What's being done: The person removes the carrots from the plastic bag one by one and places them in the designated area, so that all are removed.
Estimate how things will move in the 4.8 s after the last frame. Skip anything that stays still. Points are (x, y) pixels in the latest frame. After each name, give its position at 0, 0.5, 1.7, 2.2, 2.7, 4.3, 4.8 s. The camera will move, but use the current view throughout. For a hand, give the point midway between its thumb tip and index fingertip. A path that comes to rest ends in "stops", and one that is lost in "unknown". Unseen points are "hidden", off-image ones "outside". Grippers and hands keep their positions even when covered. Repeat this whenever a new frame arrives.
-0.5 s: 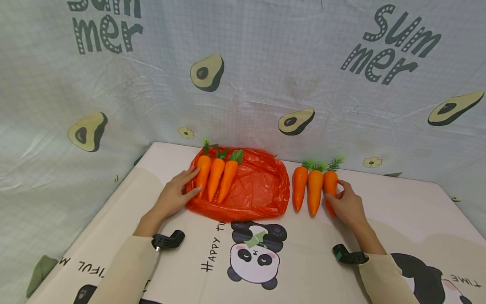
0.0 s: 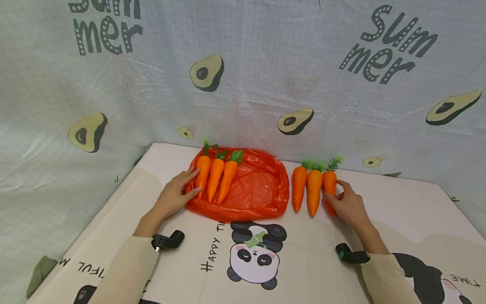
right hand: (330, 188) (329, 187) (328, 181) (312, 175) (290, 170) (233, 172) (230, 175)

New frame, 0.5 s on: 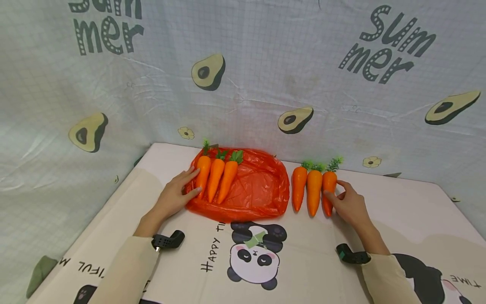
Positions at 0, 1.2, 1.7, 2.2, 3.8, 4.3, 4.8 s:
right hand: (329, 186) (328, 180) (312, 175) (290, 170) (233, 172) (230, 175) (228, 177)

